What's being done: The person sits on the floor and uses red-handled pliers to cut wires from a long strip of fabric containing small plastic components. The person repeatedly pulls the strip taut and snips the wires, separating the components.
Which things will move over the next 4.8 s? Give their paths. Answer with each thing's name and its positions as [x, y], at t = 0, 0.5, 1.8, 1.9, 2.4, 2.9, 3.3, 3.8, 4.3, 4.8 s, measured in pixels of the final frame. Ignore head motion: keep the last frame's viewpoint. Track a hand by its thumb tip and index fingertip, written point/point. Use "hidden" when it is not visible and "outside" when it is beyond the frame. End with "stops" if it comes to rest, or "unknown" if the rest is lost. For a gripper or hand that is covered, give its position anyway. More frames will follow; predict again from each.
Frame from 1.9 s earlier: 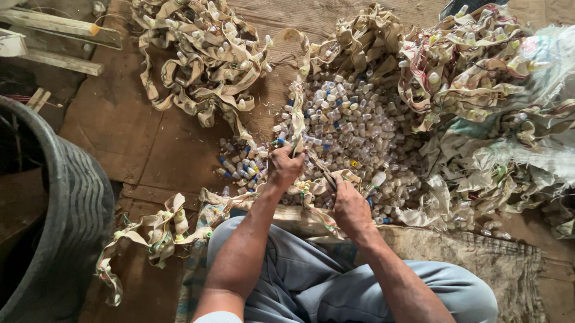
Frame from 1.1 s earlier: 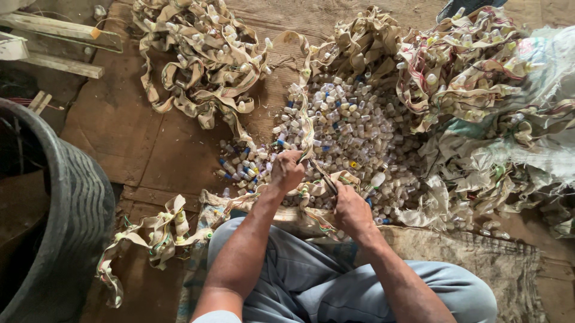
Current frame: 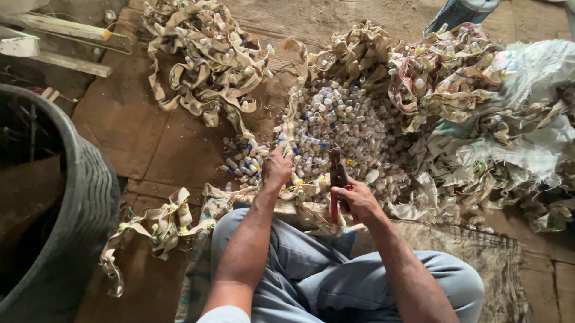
red-handled pliers: [339, 182] [334, 184] [351, 163] [353, 164] [322, 187] [322, 186] [323, 182] [336, 179] [344, 170] [337, 169]
long beige fabric strip with plastic components: [287, 145] [310, 145] [311, 156] [302, 154] [281, 142] [290, 143] [294, 144] [295, 144] [317, 162] [319, 163]
left hand: [292, 153]/[282, 145] [307, 153]/[314, 150] [326, 169]/[321, 166] [319, 163]/[314, 161] [300, 147]/[294, 147] [302, 152]/[298, 149] [304, 155]/[301, 151] [300, 153]/[304, 152] [313, 177]/[311, 179] [324, 171]/[321, 177]
right hand: [335, 188]/[331, 186] [327, 197]/[327, 191] [340, 168]/[345, 166] [345, 166]/[345, 168] [318, 196]/[320, 195] [316, 197]/[318, 194] [323, 197]/[321, 197] [329, 178]/[331, 189] [335, 172]/[336, 166] [326, 174]/[332, 170]

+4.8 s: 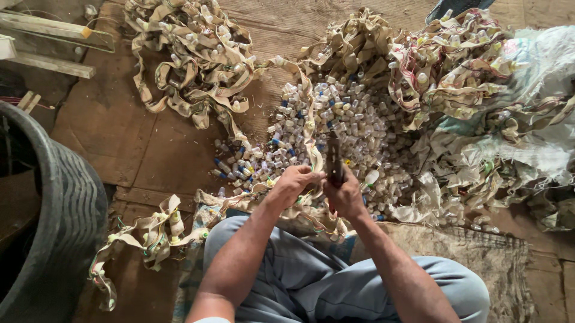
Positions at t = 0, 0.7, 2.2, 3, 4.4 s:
red-handled pliers: [334, 172] [341, 169] [316, 188] [330, 177] [346, 158]
long beige fabric strip with plastic components: [315, 165] [300, 161] [274, 147] [282, 149] [315, 162]
left hand: [321, 174]/[317, 179] [320, 173]/[320, 174] [295, 155]/[287, 154] [292, 158]/[299, 159] [320, 176]/[325, 170]
right hand: [323, 178]/[328, 173] [329, 174]/[334, 169] [314, 206]/[316, 203] [323, 183]/[325, 193] [332, 174]/[338, 164]

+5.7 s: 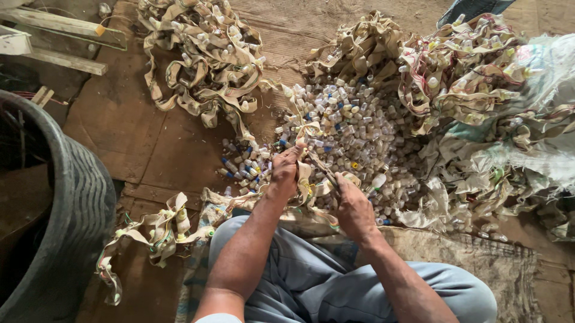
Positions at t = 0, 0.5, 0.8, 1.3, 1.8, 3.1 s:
red-handled pliers: [331, 177] [332, 174] [329, 179] [338, 182] [342, 180] [363, 171]
left hand: [302, 144]/[307, 148] [305, 147]/[309, 148] [305, 147]/[309, 150] [306, 157]/[306, 151] [304, 152]/[304, 152] [332, 179]/[333, 171]
right hand: [334, 194]/[339, 174] [344, 190]/[341, 168] [326, 191]/[334, 178] [332, 183]/[335, 193] [337, 183]/[330, 182] [344, 173]/[347, 168]

